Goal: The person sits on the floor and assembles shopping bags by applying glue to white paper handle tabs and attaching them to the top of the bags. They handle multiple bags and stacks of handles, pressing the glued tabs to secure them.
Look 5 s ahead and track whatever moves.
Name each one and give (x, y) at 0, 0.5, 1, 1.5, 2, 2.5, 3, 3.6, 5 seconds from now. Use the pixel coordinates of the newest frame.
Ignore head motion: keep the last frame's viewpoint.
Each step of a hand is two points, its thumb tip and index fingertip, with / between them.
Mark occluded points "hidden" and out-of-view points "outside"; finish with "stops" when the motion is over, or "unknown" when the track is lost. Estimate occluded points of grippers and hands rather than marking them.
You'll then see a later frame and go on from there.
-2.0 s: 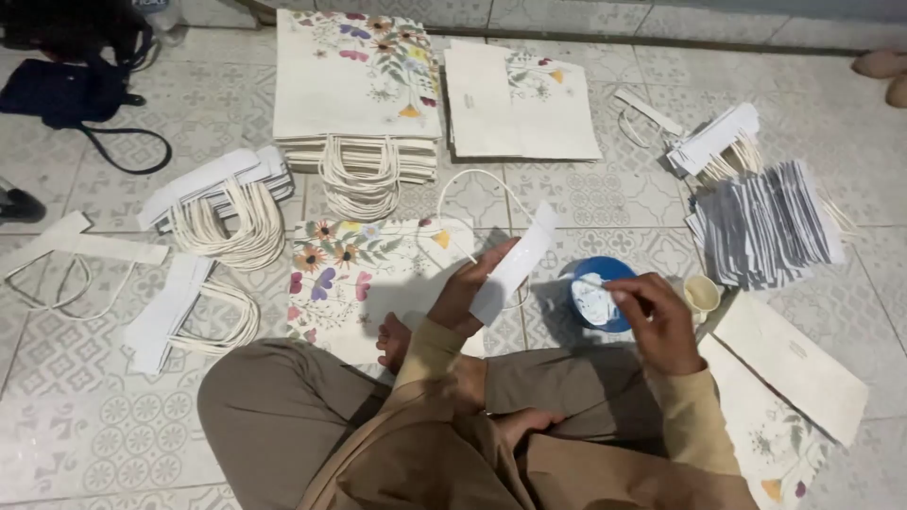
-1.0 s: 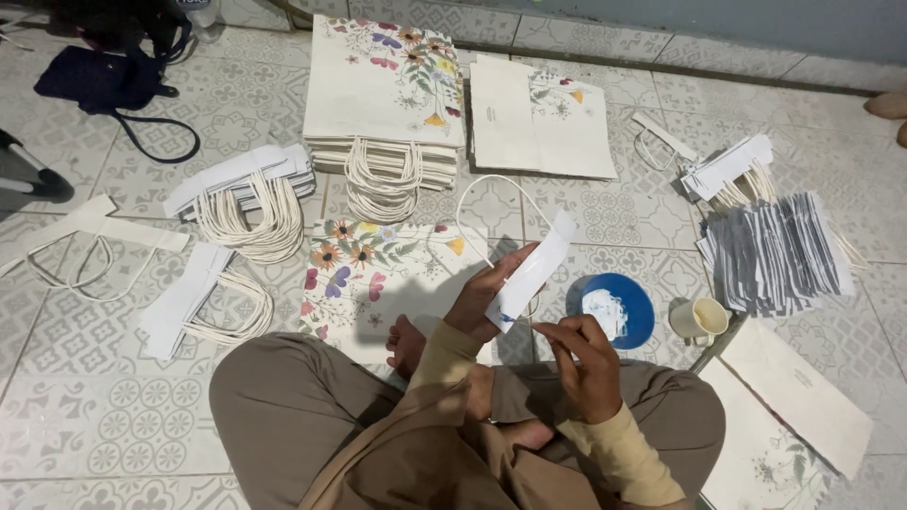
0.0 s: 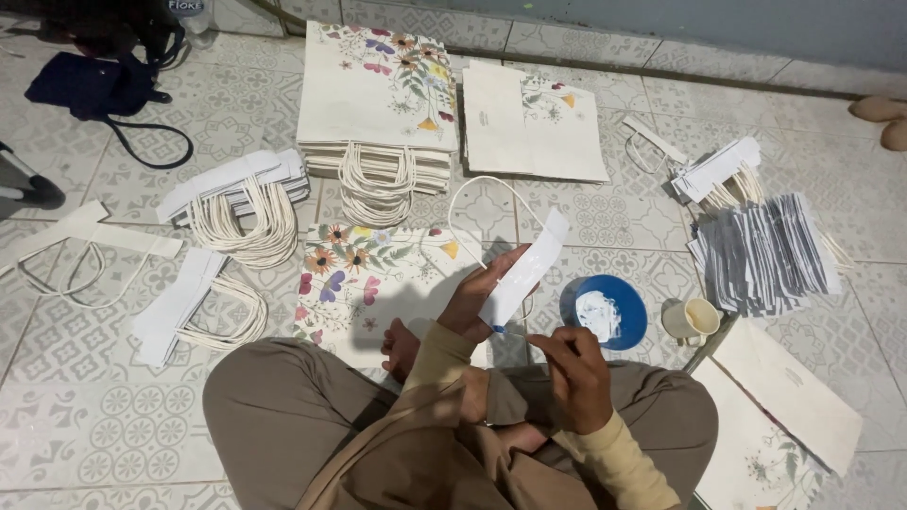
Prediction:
white paper handle with cord loop: (526, 269) (525, 272) (526, 278) (532, 277) (514, 283) (552, 274) (623, 234) (638, 233) (470, 295)
small blue-tipped glue brush: (523, 336) (525, 337) (530, 330) (555, 317) (615, 299) (611, 308) (607, 316) stops
left hand: (503, 258)/(531, 249) (501, 261)/(529, 251) (497, 263)/(527, 253) (501, 265)/(532, 257) (502, 273)/(516, 260) (531, 318)/(548, 287) (485, 329)/(481, 313) (486, 321)/(485, 302) (434, 312)/(434, 298)
right hand: (545, 352)/(531, 338) (548, 358)/(534, 339) (555, 341)/(536, 332) (577, 329)/(560, 319) (636, 308)/(627, 298) (578, 297)/(576, 290) (663, 252)/(663, 249) (679, 250)/(679, 245) (487, 262)/(484, 258)

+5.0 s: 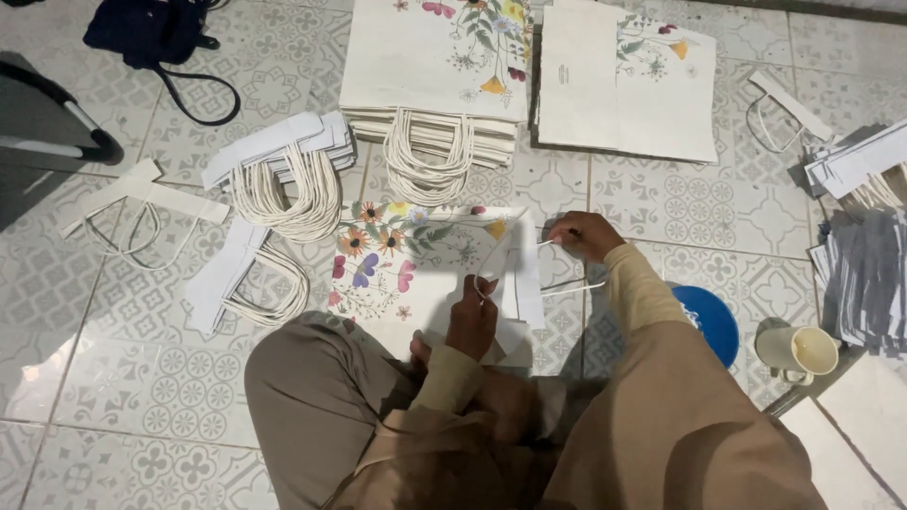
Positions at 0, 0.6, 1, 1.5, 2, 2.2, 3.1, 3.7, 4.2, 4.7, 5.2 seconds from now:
white paper handle with cord loop: (529, 276) (518, 284) (518, 288) (520, 289) (520, 288) (521, 288) (533, 288) (551, 280) (551, 280) hidden hidden
left hand: (484, 304)/(485, 288) (499, 308)/(498, 295) (502, 308)/(503, 296) (507, 309)/(505, 293) (508, 308)/(506, 292) (509, 309)/(507, 292) (520, 313)/(513, 293) (528, 269)/(529, 248) (541, 273)/(531, 238) (542, 275)/(527, 245) (534, 298)/(532, 264)
right hand: (552, 244)/(550, 238) (541, 257)/(532, 257) (543, 257)/(534, 259) (546, 255)/(538, 261) (545, 257)/(540, 261) (543, 259)/(534, 259) (536, 313)/(525, 313) (585, 310)/(582, 303) (567, 253)/(573, 234) (498, 235)/(502, 205) (496, 224)/(499, 224)

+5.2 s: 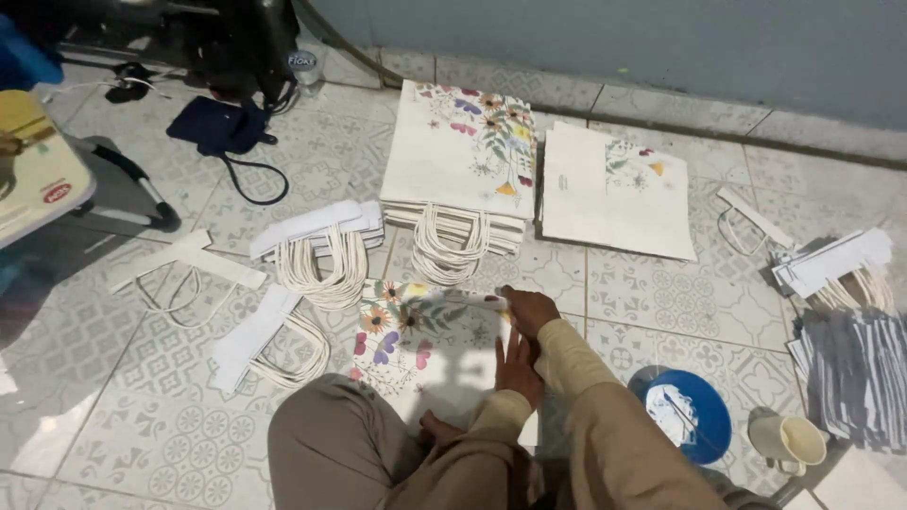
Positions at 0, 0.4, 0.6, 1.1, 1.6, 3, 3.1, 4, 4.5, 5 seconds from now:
paper bag with flowers and butterflies: (437, 357) (450, 298) (432, 144) (469, 138) (460, 150) stops
floral paper bag with folded base showing: (616, 191) (616, 191) (616, 191) (616, 191) (616, 191) (474, 349) (476, 351) (468, 354) stops
left hand: (538, 375)/(536, 341) (514, 388)/(473, 356) (455, 282)/(403, 263) (404, 183)/(397, 165) (547, 198)/(549, 172) (381, 364)/(368, 339) (379, 361)/(370, 342) (281, 361)/(265, 369) (257, 369)/(254, 373) (263, 365)/(259, 369)
right hand: (505, 301)/(506, 302) (570, 269)/(572, 260) (583, 193)/(590, 180) (509, 194)/(512, 186) (648, 234)/(673, 227) (547, 329)/(558, 313) (534, 334)/(563, 316) (300, 329)/(297, 312) (278, 324)/(283, 319) (300, 329)/(297, 315)

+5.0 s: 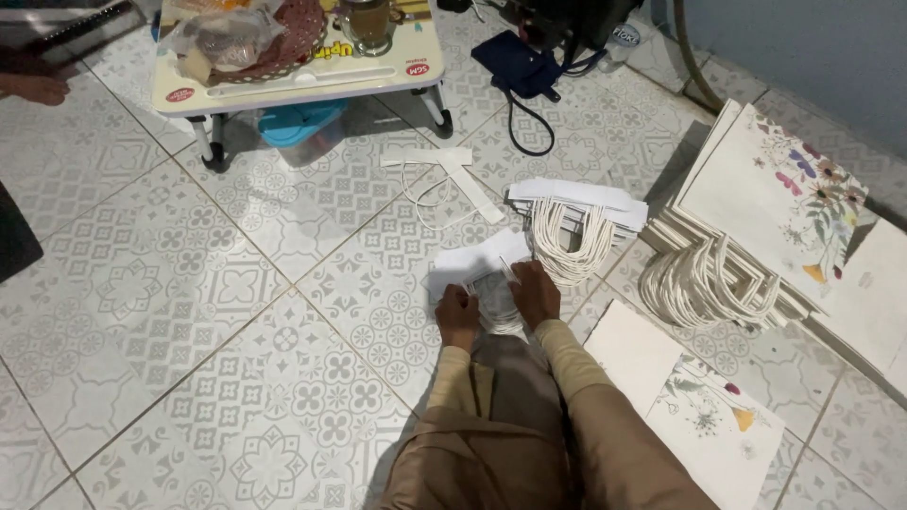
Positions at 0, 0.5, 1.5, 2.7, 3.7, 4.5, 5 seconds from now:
white paper handle with cord loop: (472, 261) (470, 261) (463, 266) (472, 239) (731, 444) (753, 429) (783, 475)
white paper handle with cord loop: hidden (487, 261) (491, 263) (568, 217) (589, 216) stops
left hand: (472, 296)/(465, 297) (468, 298)/(463, 296) (470, 295)/(466, 293) (467, 275)/(462, 268) (702, 412)/(693, 415) (764, 464)/(765, 462) outside
right hand: (513, 285)/(514, 271) (515, 279)/(513, 271) (510, 285)/(508, 273) (513, 267)/(518, 255) outside outside outside

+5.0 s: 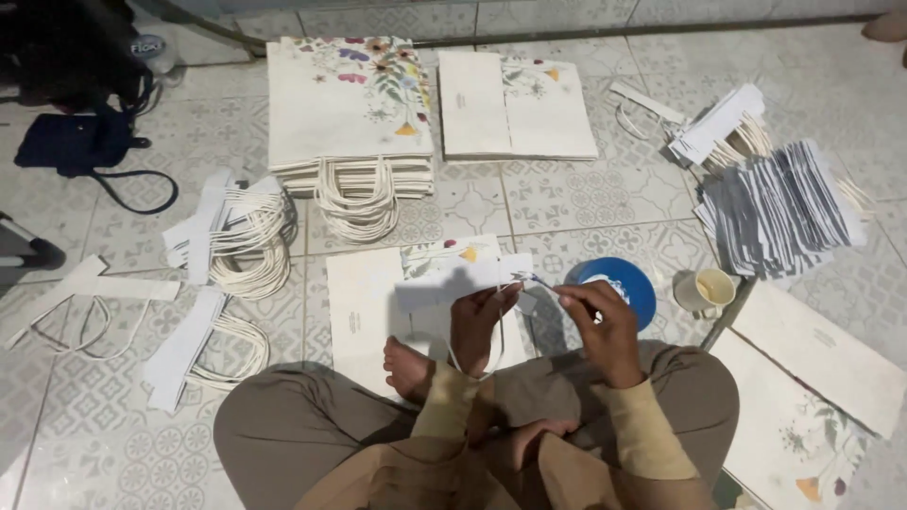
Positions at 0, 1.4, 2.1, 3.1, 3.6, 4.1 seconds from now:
small blue-tipped glue brush: (551, 288) (479, 297) (526, 271) (481, 297) (510, 291) (497, 297)
white paper handle with cord loop: (465, 283) (450, 294) (447, 286) (453, 286) (452, 294) (460, 289)
left hand: (505, 291)/(514, 285) (487, 285)/(502, 274) (489, 294)/(499, 276) (491, 305)/(506, 285) (498, 289)/(510, 278) (500, 302)/(514, 290)
right hand: (565, 296)/(559, 285) (507, 305)/(492, 294) (543, 299)/(529, 276) (517, 318)/(499, 296) (549, 294)/(521, 285) (529, 308)/(507, 295)

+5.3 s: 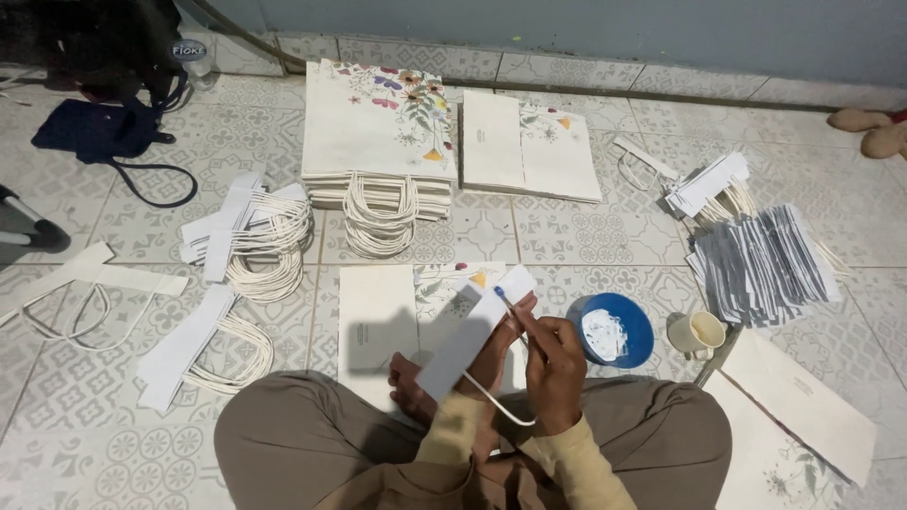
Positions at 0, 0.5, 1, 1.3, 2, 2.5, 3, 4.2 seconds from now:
small blue-tipped glue brush: (513, 309) (560, 280) (531, 311) (538, 339) (626, 342) (632, 338) (538, 314) (509, 308)
white paper handle with cord loop: (476, 331) (474, 327) (476, 322) (475, 316) (507, 296) (520, 296) (533, 295) (520, 288)
left hand: (515, 316)/(527, 299) (517, 322)/(532, 297) (517, 324)/(531, 306) (516, 317)/(527, 299) (487, 316)/(510, 312) (492, 320)/(515, 318) (517, 331)/(537, 315) (506, 324)/(524, 302)
right hand: (537, 329)/(521, 309) (577, 307)/(562, 288) (553, 336)/(542, 315) (533, 340)/(536, 347) (635, 349)/(631, 349) (645, 340)/(636, 338) (552, 326)/(543, 314) (528, 328)/(518, 311)

